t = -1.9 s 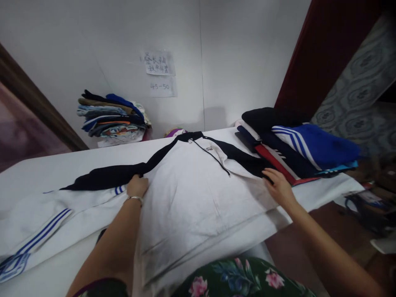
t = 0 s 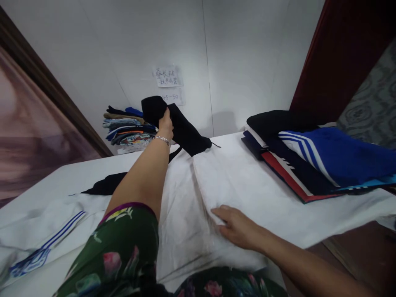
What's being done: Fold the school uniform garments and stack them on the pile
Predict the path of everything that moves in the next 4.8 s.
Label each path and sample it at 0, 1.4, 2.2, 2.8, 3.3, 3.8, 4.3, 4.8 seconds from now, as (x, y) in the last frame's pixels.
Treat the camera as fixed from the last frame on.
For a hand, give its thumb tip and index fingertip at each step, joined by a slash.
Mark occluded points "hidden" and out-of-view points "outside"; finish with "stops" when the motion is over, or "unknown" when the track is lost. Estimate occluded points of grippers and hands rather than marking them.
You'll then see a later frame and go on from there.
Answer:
white hoodie with black sleeves: (195, 198) (188, 203) (193, 201) (190, 197) (194, 197) (190, 194) (190, 193) (192, 196)
left hand: (166, 107)/(168, 111) (199, 223)/(198, 215) (215, 217)/(213, 205) (206, 193)/(204, 184) (207, 196)/(203, 185) stops
right hand: (221, 227)/(211, 224) (217, 194)/(220, 183) (226, 205)/(224, 186) (212, 180)/(211, 173) (199, 161)/(202, 157) (200, 157)/(206, 150) (194, 160)/(197, 155) (195, 164)/(199, 158)

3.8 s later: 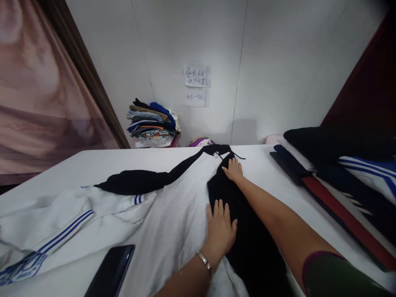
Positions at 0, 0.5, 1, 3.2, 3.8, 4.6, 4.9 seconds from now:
white hoodie with black sleeves: (210, 210) (210, 208) (212, 213) (207, 218) (213, 234) (217, 234) (220, 231)
left hand: (236, 218)/(228, 204) (236, 219)/(228, 204) (239, 221)/(228, 205) (112, 169)/(112, 169) (221, 226)/(226, 222) (190, 246)/(187, 228) (171, 244)/(163, 229)
right hand: (223, 167)/(231, 160) (217, 168)/(220, 163) (218, 173)/(222, 167) (233, 221)/(236, 204) unknown

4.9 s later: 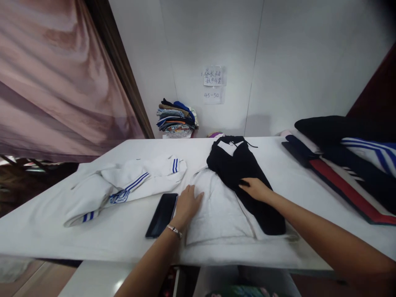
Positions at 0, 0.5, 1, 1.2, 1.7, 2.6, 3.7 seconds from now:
white hoodie with black sleeves: (235, 188) (237, 188) (250, 186) stops
left hand: (201, 193)/(194, 186) (202, 192)/(200, 183) (255, 196)/(254, 189) (242, 200)/(243, 192) (227, 182)/(232, 183) unknown
right hand: (241, 185)/(237, 181) (286, 108)/(277, 109) (303, 97)/(296, 96) (294, 100)/(288, 99) (248, 233)/(234, 219) (214, 151)/(215, 141) (230, 168)/(232, 162)

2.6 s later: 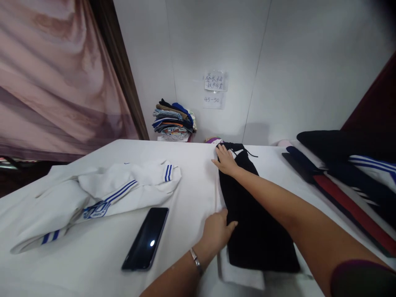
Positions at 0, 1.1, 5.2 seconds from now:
white hoodie with black sleeves: (249, 202) (250, 202) (207, 208)
right hand: (213, 160)/(215, 149) (229, 180)/(231, 173) (317, 205)/(316, 197)

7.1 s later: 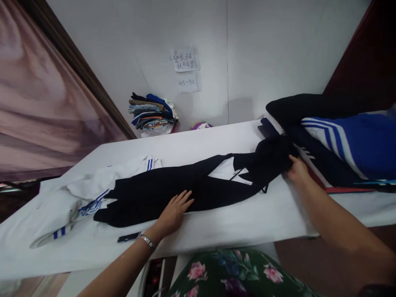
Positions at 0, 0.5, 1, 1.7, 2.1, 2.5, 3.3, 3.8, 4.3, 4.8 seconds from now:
white hoodie with black sleeves: (192, 186) (179, 189) (177, 189) (182, 187) (177, 189) (176, 186) (177, 190) (166, 192) (166, 192) (172, 191)
left hand: (176, 214)/(193, 201) (180, 171)/(194, 170) (198, 175)/(191, 169) (181, 168)/(183, 164) (178, 172)/(177, 165) (186, 155)/(184, 145) (204, 133)/(199, 120) (161, 182)/(164, 173) (162, 185)/(164, 180) (165, 186)/(166, 180)
right hand: (288, 155)/(290, 149) (208, 178)/(202, 162) (201, 200)/(192, 185) (215, 182)/(210, 168) (213, 192)/(210, 181) (258, 191)/(256, 177) (219, 176)/(210, 179) (222, 195)/(216, 189) (194, 191)/(192, 175) (221, 172)/(222, 164)

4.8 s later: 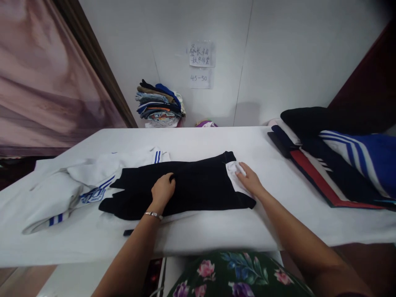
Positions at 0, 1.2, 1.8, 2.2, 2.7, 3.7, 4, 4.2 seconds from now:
white hoodie with black sleeves: (183, 186) (236, 188) (235, 186) (231, 186) (246, 189) (237, 190) (234, 187) (232, 187)
left hand: (175, 180)/(176, 174) (226, 180)/(228, 177) (222, 183)/(224, 179) (223, 182)/(224, 179) (224, 183)/(226, 180) (206, 180)/(200, 175) (238, 188)/(238, 174) (237, 191)/(237, 176)
right hand: (235, 173)/(235, 164) (292, 179)/(291, 177) (279, 166)/(281, 155) (264, 167)/(265, 161) (239, 193)/(236, 178) (239, 192)/(236, 177) (236, 192)/(236, 176) (252, 204)/(250, 188)

